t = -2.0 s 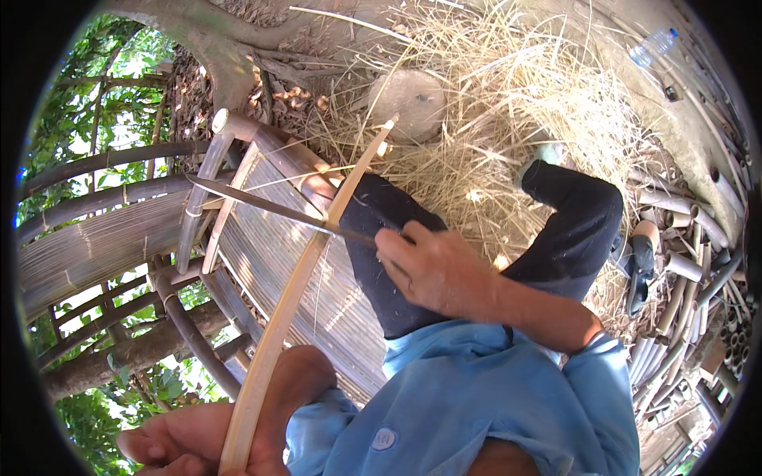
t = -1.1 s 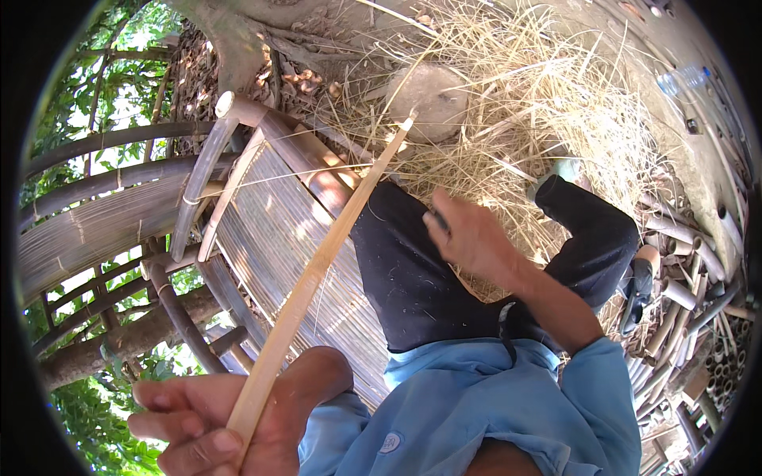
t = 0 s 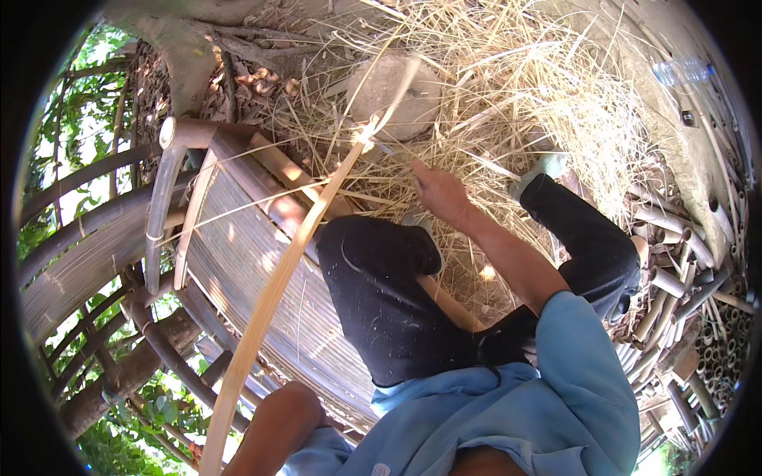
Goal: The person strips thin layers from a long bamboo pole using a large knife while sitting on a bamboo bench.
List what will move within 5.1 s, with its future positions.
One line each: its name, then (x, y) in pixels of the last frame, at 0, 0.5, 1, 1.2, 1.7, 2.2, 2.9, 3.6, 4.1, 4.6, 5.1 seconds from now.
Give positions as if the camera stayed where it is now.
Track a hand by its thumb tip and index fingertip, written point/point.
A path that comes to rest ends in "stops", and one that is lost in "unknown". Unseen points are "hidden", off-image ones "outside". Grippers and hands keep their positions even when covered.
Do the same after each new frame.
large knife with black handle: (391, 151) (423, 147) (369, 138) (356, 162) (402, 128) (418, 124) (413, 117) (354, 145) (390, 125) (411, 125) (408, 138)
long bamboo strip: (264, 312) (304, 226) (333, 222) (335, 221) (347, 206) (346, 201) (288, 242) (277, 225) (292, 204) (285, 193) (285, 193)
right hand: (413, 181)/(415, 172) (451, 178)/(463, 173) (408, 165)/(420, 156) (408, 171)/(420, 165) (426, 163)/(433, 160) (439, 151)/(449, 149) (425, 154)/(437, 156) (400, 167)/(411, 160) (417, 154)/(426, 147) (420, 154)/(432, 148) (416, 158)/(426, 151)

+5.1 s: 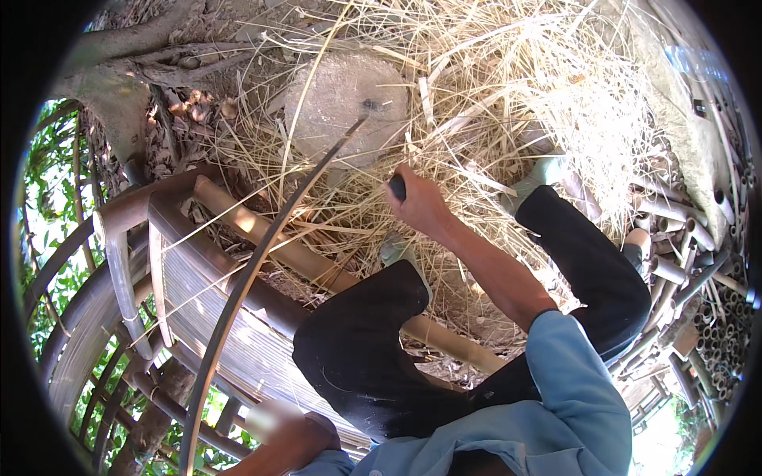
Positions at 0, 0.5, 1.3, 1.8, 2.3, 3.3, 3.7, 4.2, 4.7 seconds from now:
large knife with black handle: (376, 161) (416, 118) (406, 95) (430, 93) (406, 78) (394, 81) (393, 45) (500, 45) (422, 81)
long bamboo strip: (231, 309) (213, 371) (284, 287) (265, 215) (275, 208) (277, 206) (275, 209) (279, 207) (278, 218)
left hand: outside (168, 470)/(182, 458) (299, 263)/(297, 257) (307, 173)/(301, 168) (313, 168)/(308, 164) (316, 167)/(314, 162) (316, 167)/(313, 164) (321, 169)/(313, 163) (318, 174)/(315, 170)
right hand: (389, 187)/(401, 175) (414, 147)/(416, 159) (380, 161)/(402, 154) (442, 142)/(456, 129) (424, 125)/(439, 111) (417, 127)/(432, 113) (419, 119)/(437, 105) (431, 114)/(451, 100) (437, 133)/(452, 125)

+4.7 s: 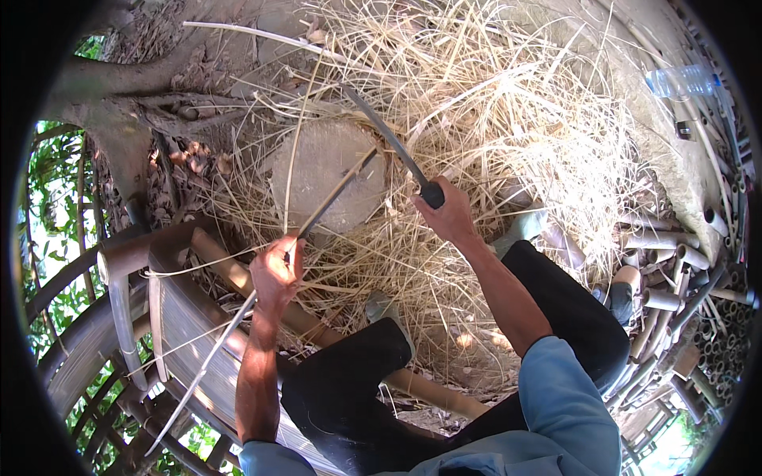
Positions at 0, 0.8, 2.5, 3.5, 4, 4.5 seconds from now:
large knife with black handle: (398, 148) (488, 126) (355, 243) (353, 170) (342, 177) (391, 176)
long bamboo strip: (264, 283) (226, 324) hidden (323, 326) (319, 327) (296, 374)
left hand: (300, 244)/(297, 239) (212, 370)/(170, 361) unknown
right hand: (412, 199)/(428, 189) (445, 152)/(450, 153) (395, 288)/(402, 264) (380, 220)/(391, 207) (378, 229)/(393, 210) (380, 220)/(385, 217)

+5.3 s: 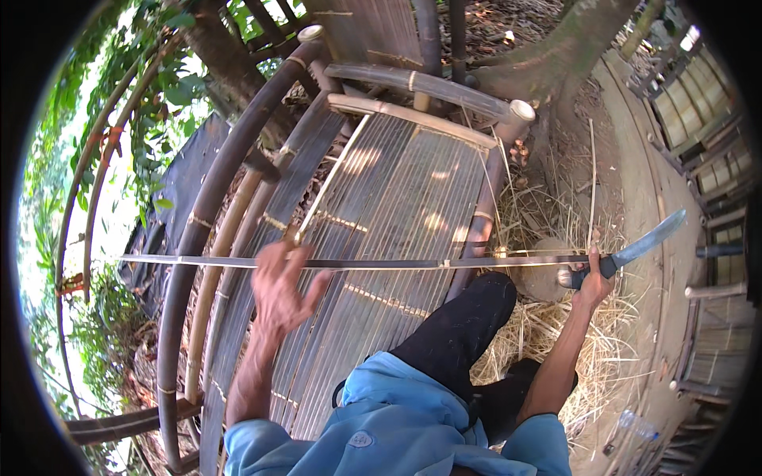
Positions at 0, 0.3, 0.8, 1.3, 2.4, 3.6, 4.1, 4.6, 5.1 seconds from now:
large knife with black handle: (626, 255) (591, 222) (521, 225) (514, 232) (512, 244) (506, 243) (508, 244) (507, 242) (534, 253)
long bamboo strip: (333, 264) (310, 287) (276, 274) (275, 272) (270, 254) (282, 265) (281, 272) (289, 278) (292, 256)
left hand: (317, 267)/(299, 254) (326, 293)/(328, 272) (264, 304)/(261, 297) (273, 285)/(268, 291) (274, 257)/(267, 263) (293, 269)/(289, 268) (295, 252)/(291, 252) (302, 258)/(297, 253) (284, 275)/(268, 260)
right hand: (593, 247)/(597, 255) (567, 229)/(568, 236) (500, 250)/(504, 251) (493, 255)/(498, 258) (493, 262)/(494, 268) (487, 263)/(490, 268) (490, 261)/(491, 267) (488, 261)/(491, 267) (536, 290)/(544, 282)

